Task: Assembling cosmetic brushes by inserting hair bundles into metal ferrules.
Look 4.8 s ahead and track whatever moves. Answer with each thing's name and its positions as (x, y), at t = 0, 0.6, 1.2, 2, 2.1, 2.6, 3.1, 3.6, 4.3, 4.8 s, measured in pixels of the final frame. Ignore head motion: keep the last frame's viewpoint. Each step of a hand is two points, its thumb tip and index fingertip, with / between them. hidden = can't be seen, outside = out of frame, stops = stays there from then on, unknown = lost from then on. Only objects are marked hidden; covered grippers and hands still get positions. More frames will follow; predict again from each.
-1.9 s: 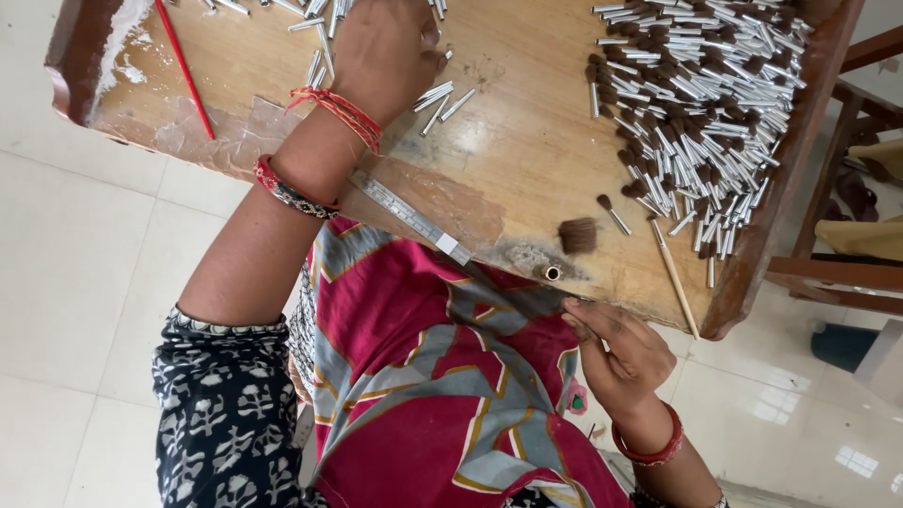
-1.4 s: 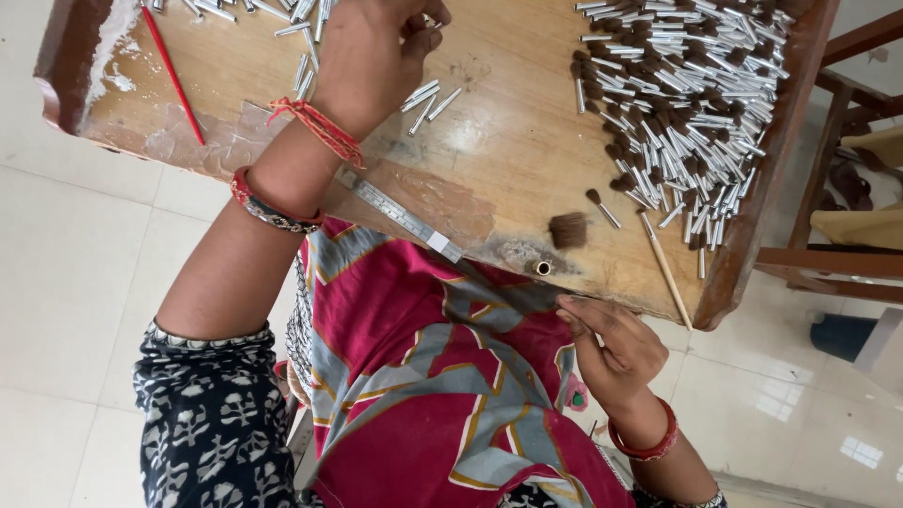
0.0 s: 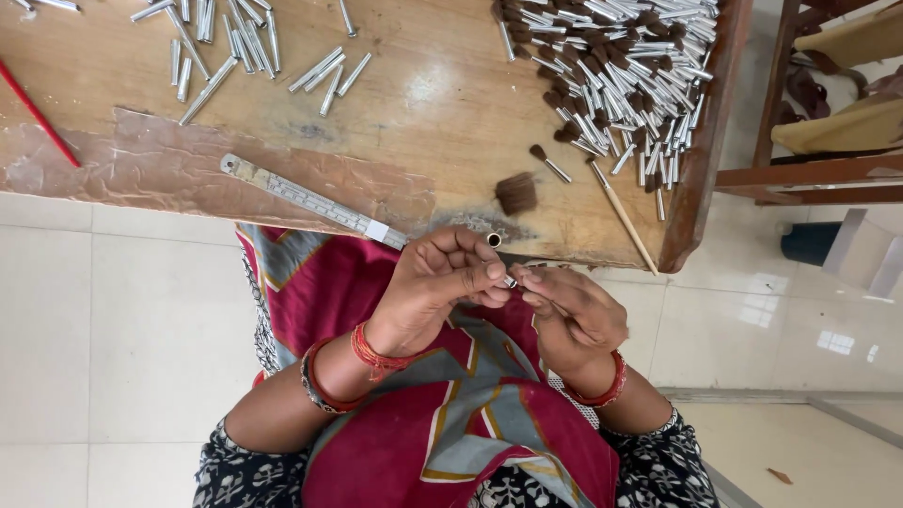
thin wooden stick: (624, 216) (624, 216) (624, 216) (624, 216) (624, 216) (624, 216) (624, 216) (624, 216) (543, 269) (531, 269)
silver metal ferrule: (506, 281) (508, 289) (501, 276) (506, 282) (503, 281) (508, 286) (508, 277) (501, 268) (473, 222) (480, 234)
small brown hair tuft: (519, 285) (517, 283) (514, 281) (529, 294) (526, 293) (525, 292) hidden hidden (457, 210) (486, 227)
left hand: (488, 268)/(488, 257) (489, 276)/(493, 269) (483, 269)/(481, 261) (487, 276)/(483, 266) (483, 274)/(480, 261) (485, 279)/(487, 266) (484, 278)/(481, 266) (494, 277)/(499, 262) (468, 228)/(469, 214) (483, 246)/(476, 233)
right hand: (530, 288)/(533, 274) (520, 293)/(526, 280) (536, 293)/(521, 267) (505, 309)/(530, 235) (526, 309)/(536, 255) (532, 299)/(528, 274) (502, 310)/(522, 268) (512, 287)/(524, 266) (542, 275)/(543, 261) (533, 275)/(534, 261)

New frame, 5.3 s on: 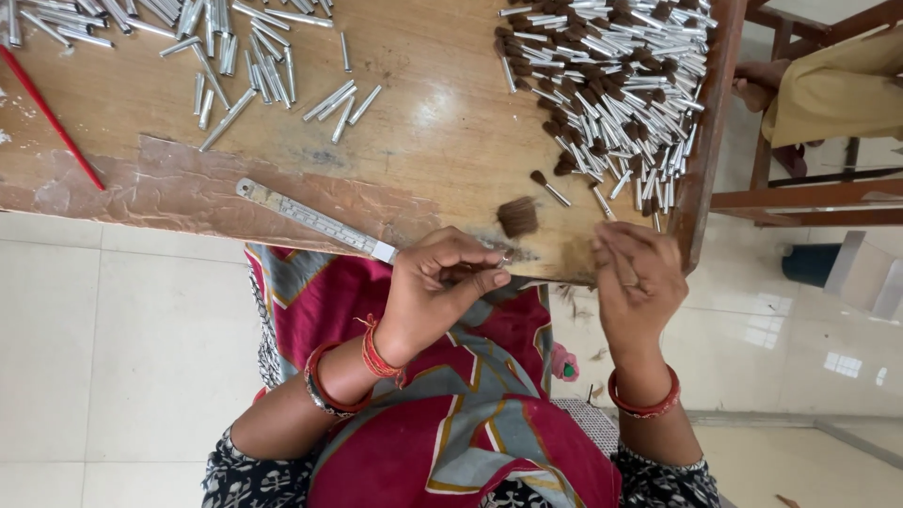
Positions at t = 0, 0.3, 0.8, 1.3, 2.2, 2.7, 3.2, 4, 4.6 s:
silver metal ferrule: (502, 262) (511, 277) (516, 275) (505, 287) (421, 273) (412, 276) (615, 194) hidden hidden
small brown hair tuft: (518, 265) (534, 275) (522, 275) (511, 275) (406, 267) (398, 268) hidden hidden hidden
wide brown hair bundle: (518, 216) (518, 216) (518, 216) (518, 216) (518, 216) (518, 216) (518, 216) (528, 233) (533, 233)
left hand: (500, 276)/(499, 257) (510, 286)/(506, 272) (510, 292)/(507, 277) (495, 310)/(480, 285) (362, 283)/(373, 249) (377, 279)/(372, 255) (485, 232)/(484, 208) (523, 235)/(531, 212) (525, 240)/(532, 215)
right hand: (599, 242)/(604, 228) (519, 284)/(522, 264) (524, 281)/(526, 273) (509, 298)/(511, 290) (435, 287)/(425, 269) (430, 291)/(418, 274) (611, 202)/(619, 179) (537, 273)/(533, 253) (538, 268)/(537, 255)

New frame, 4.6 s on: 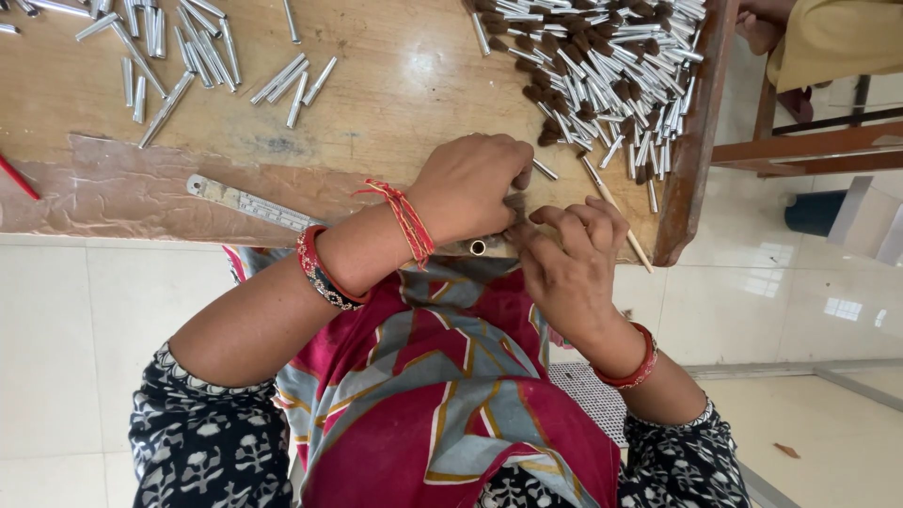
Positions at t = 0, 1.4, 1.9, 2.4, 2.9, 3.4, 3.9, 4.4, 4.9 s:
small brass cup: (477, 247) (477, 247) (477, 247) (477, 247) (497, 248) (491, 253) (485, 257) (485, 238) (490, 238)
wide brown hair bundle: (514, 203) (501, 178) stops
small brown hair tuft: hidden (465, 274) (483, 290) (490, 278) (497, 266) (504, 254) (469, 261) (484, 237) (489, 238)
left hand: (506, 211)/(512, 183) (474, 291)/(474, 262) (485, 291)/(481, 289) (435, 268)/(433, 266) (478, 259)/(489, 230) (476, 264)/(477, 228) (469, 271)/(462, 212) (462, 269)/(452, 217) (481, 262)/(472, 223)
right hand: (521, 241)/(519, 228) (509, 274)/(506, 266) (486, 304)/(494, 272) (519, 277)/(517, 263) (509, 250)/(510, 236) (497, 273)/(507, 232) (491, 273)/(496, 240) (490, 252)/(500, 228) (493, 252)/(495, 221)

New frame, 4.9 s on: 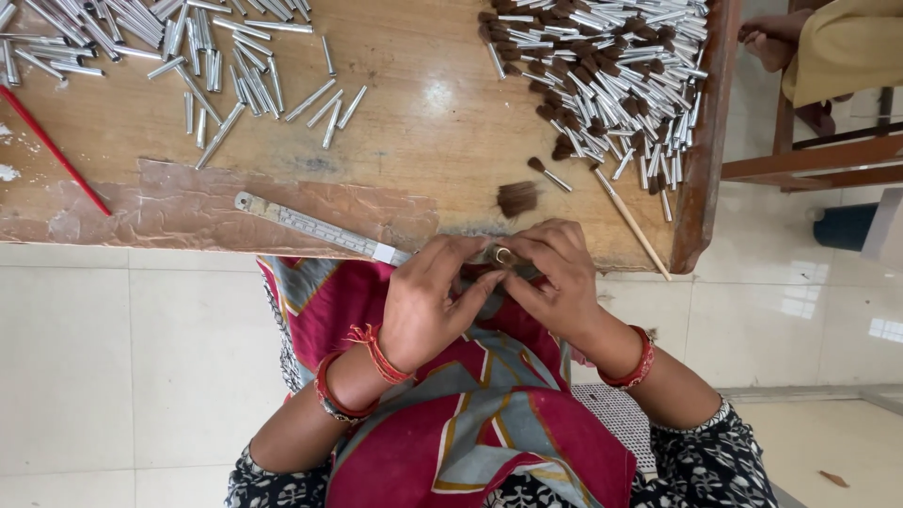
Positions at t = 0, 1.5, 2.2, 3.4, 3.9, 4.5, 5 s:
silver metal ferrule: (327, 55) (327, 55) (327, 55) (327, 55) (327, 55) (462, 195) (503, 294)
small brown hair tuft: (502, 255) hidden (511, 297) (493, 301) (510, 288) (509, 286) (513, 299)
left hand: (494, 277)/(485, 241) (495, 269)/(490, 248) (499, 298)/(510, 303) (492, 308)/(496, 310) (344, 117)/(344, 115) (462, 209)/(474, 168) (485, 280)/(486, 272)
right hand: (507, 269)/(508, 240) (505, 260)/(503, 247) (526, 299)/(521, 289) (508, 313)/(504, 298) (529, 292)/(519, 279) (533, 294)/(523, 284) (519, 298)/(524, 285)

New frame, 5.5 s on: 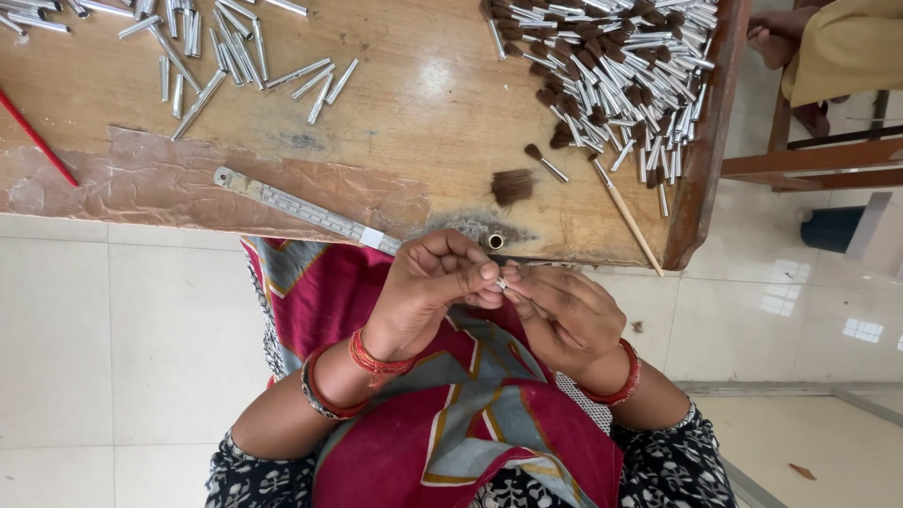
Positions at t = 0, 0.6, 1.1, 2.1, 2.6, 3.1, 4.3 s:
thin wooden stick: (628, 216) (628, 216) (628, 216) (628, 216) (628, 216) (615, 198) (528, 268)
silver metal ferrule: (499, 282) (495, 281) (492, 280) (493, 273) (498, 272) (466, 236) (464, 224)
small brown hair tuft: (511, 288) (515, 289) (518, 290) (511, 274) hidden hidden (459, 208)
left hand: (482, 268)/(483, 260) (475, 274)/(474, 264) (477, 278)/(472, 263) (474, 278)/(468, 267) (478, 278)/(474, 265) (462, 241)/(468, 227) (471, 237)/(473, 212)
right hand: (511, 288)/(516, 275) (515, 293)/(507, 266) (515, 311)/(523, 260) (498, 311)/(513, 263) (502, 293)/(510, 254) (618, 214)/(630, 187) (528, 272)/(528, 256)

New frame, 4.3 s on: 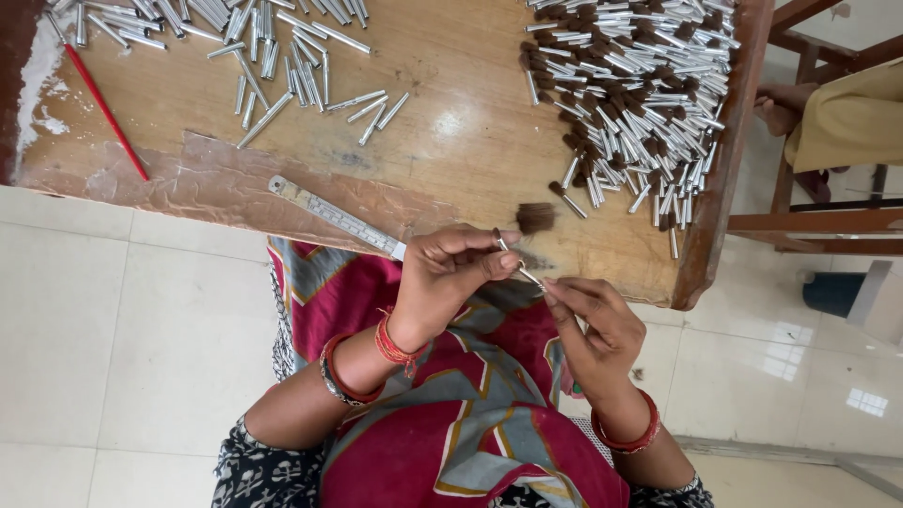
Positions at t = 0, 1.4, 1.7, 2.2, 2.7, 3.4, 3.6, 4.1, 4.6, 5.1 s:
thin wooden stick: (553, 295) (644, 253) stops
silver metal ferrule: (502, 247) (535, 292) (526, 301) (461, 291) (437, 276) hidden hidden hidden hidden hidden
wide brown hair bundle: (535, 217) (535, 217) (535, 217) (535, 217) (535, 217) (535, 217) (535, 217) (551, 235) (555, 240) (552, 218)
small brown hair tuft: (497, 233) hidden (532, 288) (448, 282) (423, 267) hidden hidden hidden hidden hidden
left hand: (505, 260)/(509, 237) (528, 305)/(530, 287) (512, 322)/(510, 310) (413, 284)/(409, 269) (384, 271)/(392, 245) (453, 269)/(448, 242) (523, 229)/(529, 208) (541, 235)/(556, 231) (544, 243)/(555, 224) (546, 222)/(554, 200)
right hand: (553, 298)/(555, 282) (543, 289)/(545, 281) (530, 311)/(532, 306) (476, 301)/(467, 283) (448, 287)/(440, 271) (601, 218)/(604, 200) (629, 221)/(617, 201) (583, 273)/(559, 247) (563, 275)/(556, 256) (555, 286)/(550, 275)

